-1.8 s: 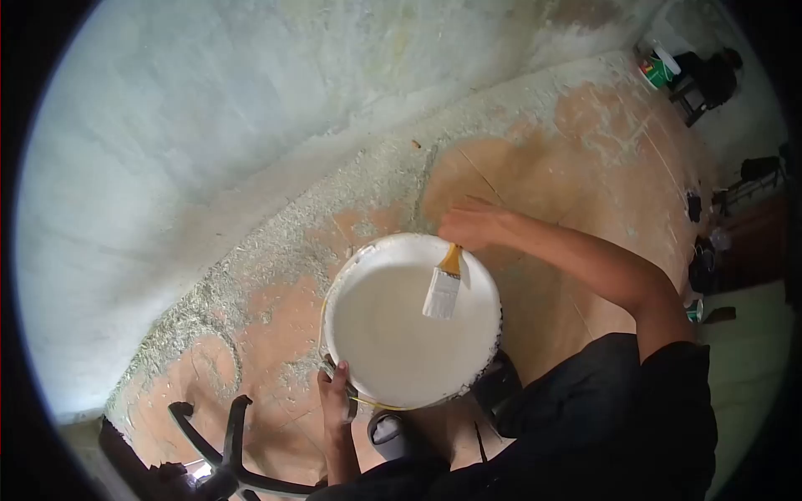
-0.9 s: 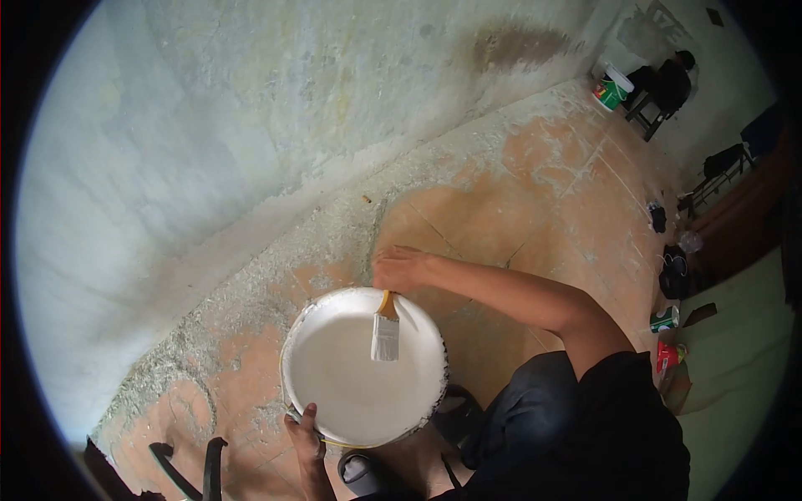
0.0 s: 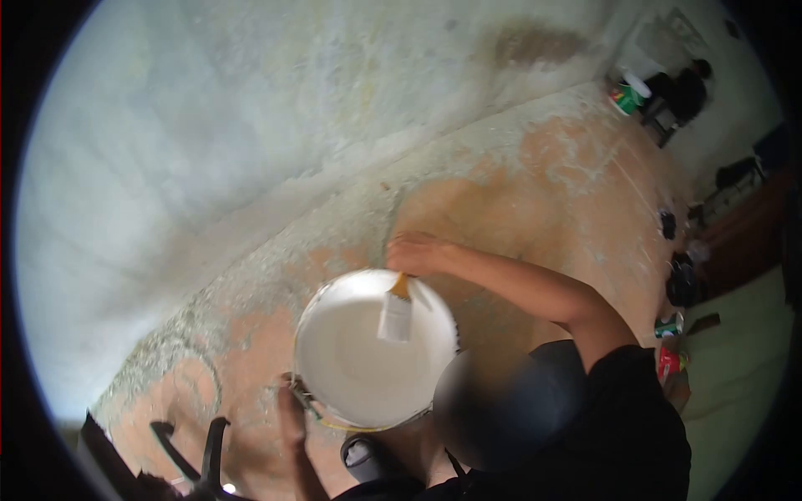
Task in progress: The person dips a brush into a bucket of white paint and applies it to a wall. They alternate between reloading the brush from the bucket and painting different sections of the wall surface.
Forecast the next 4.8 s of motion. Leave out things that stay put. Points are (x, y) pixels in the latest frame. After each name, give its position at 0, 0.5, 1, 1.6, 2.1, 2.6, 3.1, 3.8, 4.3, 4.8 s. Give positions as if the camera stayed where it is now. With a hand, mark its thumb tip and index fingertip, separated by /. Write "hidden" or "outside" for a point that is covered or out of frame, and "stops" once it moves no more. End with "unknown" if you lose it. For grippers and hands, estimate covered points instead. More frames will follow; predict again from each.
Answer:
yellow-handled paintbrush: (399, 297) (391, 300) (384, 296) (398, 288) (396, 281) (403, 275) (402, 291) (400, 288) (408, 294) (401, 281)
left hand: (282, 385)/(301, 383) (262, 252)/(256, 242) (295, 340)/(305, 342) (293, 335)/(313, 340) (302, 337)/(312, 346) (299, 336)/(309, 334) (300, 338)/(307, 338) (300, 339)/(305, 341) (299, 338)/(305, 343) (297, 337)/(302, 354)
right hand: (404, 267)/(407, 267) (399, 267)/(400, 267) (403, 269)/(405, 268) (404, 257)/(408, 257) (400, 258)/(400, 259) (400, 256)/(395, 255) (398, 266)/(394, 266) (397, 261)/(398, 260) (400, 261)/(401, 260) (399, 249)/(404, 249)

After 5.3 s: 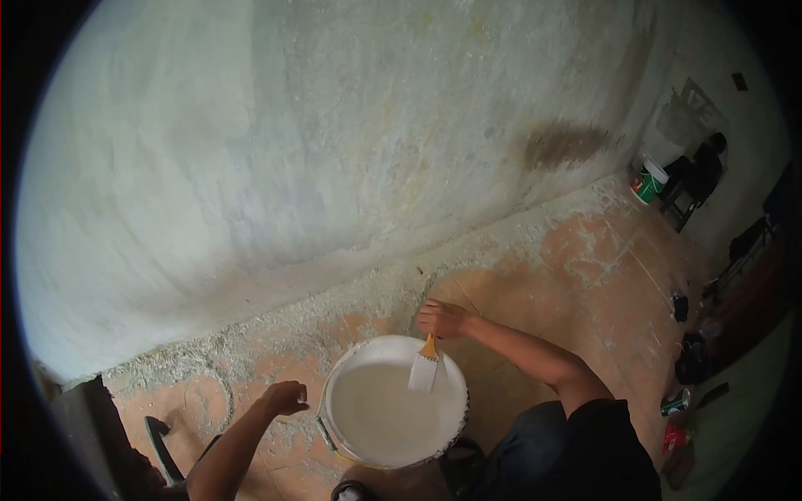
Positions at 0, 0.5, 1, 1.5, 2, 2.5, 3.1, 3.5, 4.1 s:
yellow-handled paintbrush: (429, 354) (426, 350) (428, 347) (423, 353) (435, 350) (438, 345) (430, 342) (409, 320) (410, 363)
left hand: (311, 400)/(303, 400) (291, 400)/(291, 399) (293, 403)/(294, 402) (292, 402)/(290, 402) (288, 401)/(287, 401) (291, 405)/(288, 403) (291, 403)/(289, 401) (272, 387)/(269, 385) (267, 386)/(265, 382)
right hand: (429, 330)/(433, 331) (427, 324)/(427, 324) (431, 331)/(430, 330) (434, 334)/(434, 332) (450, 329)/(446, 326) (449, 332)/(446, 327) (444, 333)/(445, 327) (423, 327)/(427, 320) (423, 350)/(423, 342)

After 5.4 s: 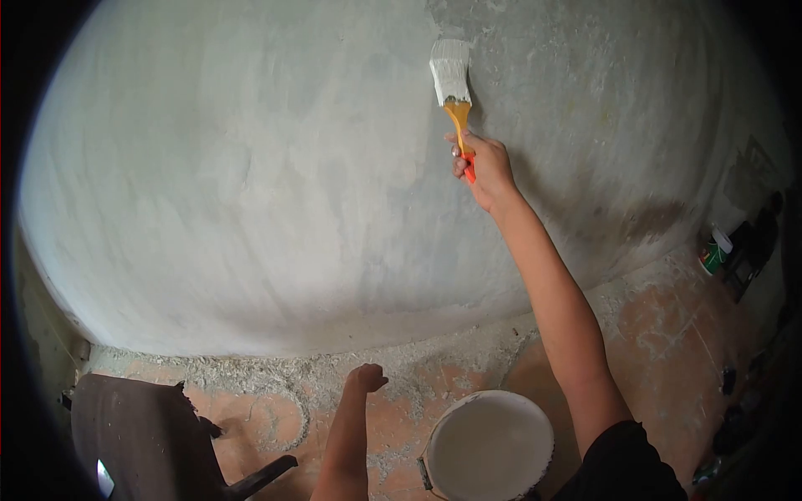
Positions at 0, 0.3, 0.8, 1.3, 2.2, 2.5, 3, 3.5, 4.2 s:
yellow-handled paintbrush: (457, 106) (450, 166) (472, 238) (491, 157) (464, 289) (474, 284) (497, 153) (486, 237) (528, 97)
left hand: (386, 381)/(378, 378) (380, 376)/(372, 373) (370, 374)/(361, 369) (372, 378)/(363, 372) (368, 380)/(360, 374) (366, 380)/(359, 375) (372, 376)/(364, 372) (366, 379)/(355, 376) (378, 377)/(363, 373)
right hand: (465, 131)/(449, 142) (458, 190)/(443, 200) (481, 263)/(473, 269) (511, 192)/(514, 171) (473, 308)/(478, 298) (488, 290)/(490, 283) (527, 163)/(534, 154) (506, 258)/(504, 243) (556, 128)/(555, 114)

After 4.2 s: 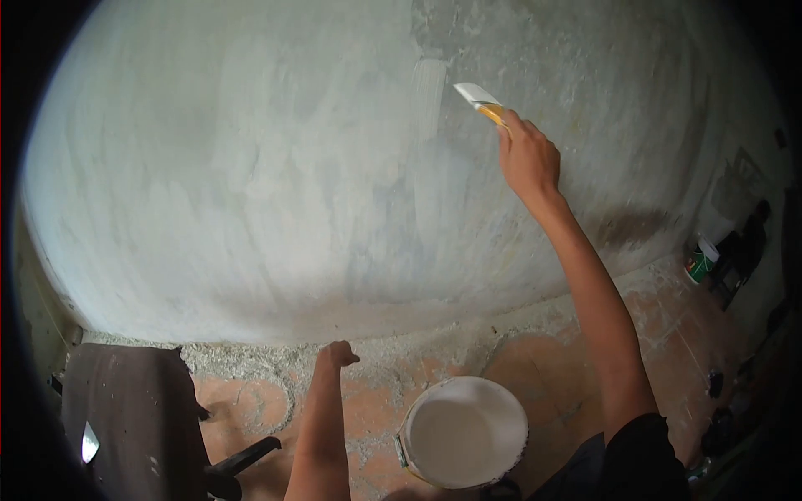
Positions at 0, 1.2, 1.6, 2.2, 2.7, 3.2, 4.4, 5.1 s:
yellow-handled paintbrush: (487, 108) (488, 166) (488, 67) (452, 154) (458, 65) (423, 153) (483, 279) (493, 176)
left hand: (360, 362)/(347, 358) (343, 369)/(326, 374) (357, 369)/(340, 370) (365, 366)/(353, 362) (367, 366)/(352, 364) (359, 358)/(345, 355) (353, 350)/(339, 354) (301, 370)/(290, 375)
right hand: (511, 133)/(511, 121) (508, 174)/(503, 169) (505, 80)/(500, 75) (475, 155)/(476, 150) (483, 82)/(476, 75) (446, 150)/(450, 150) (498, 278)/(495, 274) (500, 203)/(502, 191)

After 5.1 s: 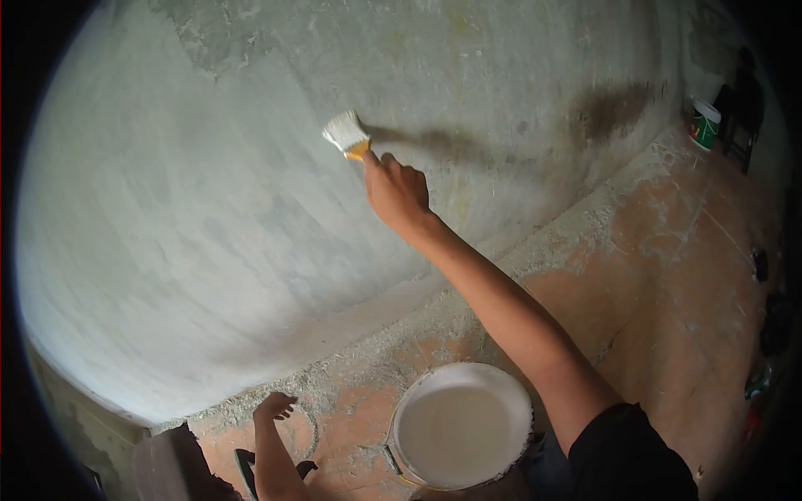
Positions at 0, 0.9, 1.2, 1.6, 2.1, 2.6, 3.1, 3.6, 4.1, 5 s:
yellow-handled paintbrush: (355, 147) (283, 27) (289, 49) (333, 129) (343, 118) outside (387, 207) (338, 68) (414, 231) (386, 140)
left hand: (296, 400)/(292, 405) (316, 375)/(311, 381) (317, 380)/(313, 385) (318, 378)/(313, 387) (319, 375)/(315, 380) (332, 368)/(327, 378) (321, 376)/(317, 385) (325, 374)/(320, 380) (321, 379)/(316, 388) (331, 374)/(324, 383)
right hand: (378, 174)/(376, 157) (301, 11)/(311, 5) (305, 61)/(316, 53) (361, 146)/(354, 134) (361, 97)/(359, 96) outside (416, 222)/(408, 213) (375, 78)/(369, 59) (433, 252)/(429, 244) (423, 170)/(415, 154)

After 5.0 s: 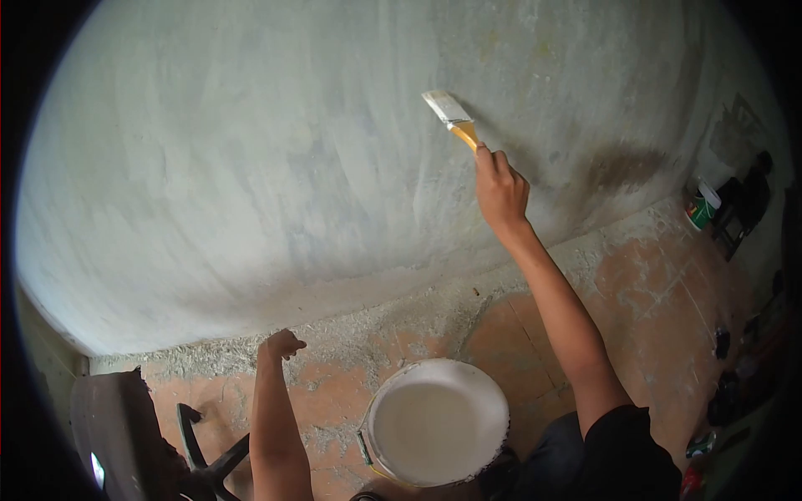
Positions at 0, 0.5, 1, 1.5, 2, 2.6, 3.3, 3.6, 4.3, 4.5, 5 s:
yellow-handled paintbrush: (460, 124) (435, 224) (434, 161) (424, 199) (413, 225) (432, 150) (384, 192) (361, 59) (398, 256) (411, 166) (354, 209)
left hand: (305, 345)/(294, 353) (301, 347)/(290, 355) (298, 349)/(286, 357) (305, 347)/(292, 355) (301, 344)/(289, 350) (301, 346)/(288, 353) (309, 338)/(297, 343) (312, 334)/(300, 335) (293, 343)/(283, 350) (303, 337)/(291, 345) (288, 352)/(279, 357)
right hand: (484, 164)/(483, 146) (455, 245)/(456, 239) (462, 169)/(463, 161) (443, 224)/(443, 218) (435, 223)/(429, 218) (452, 180)/(454, 174) (406, 181)/(405, 177) (374, 64)/(386, 40) (416, 255)/(412, 249) (442, 170)/(436, 164) (360, 238)/(363, 235)

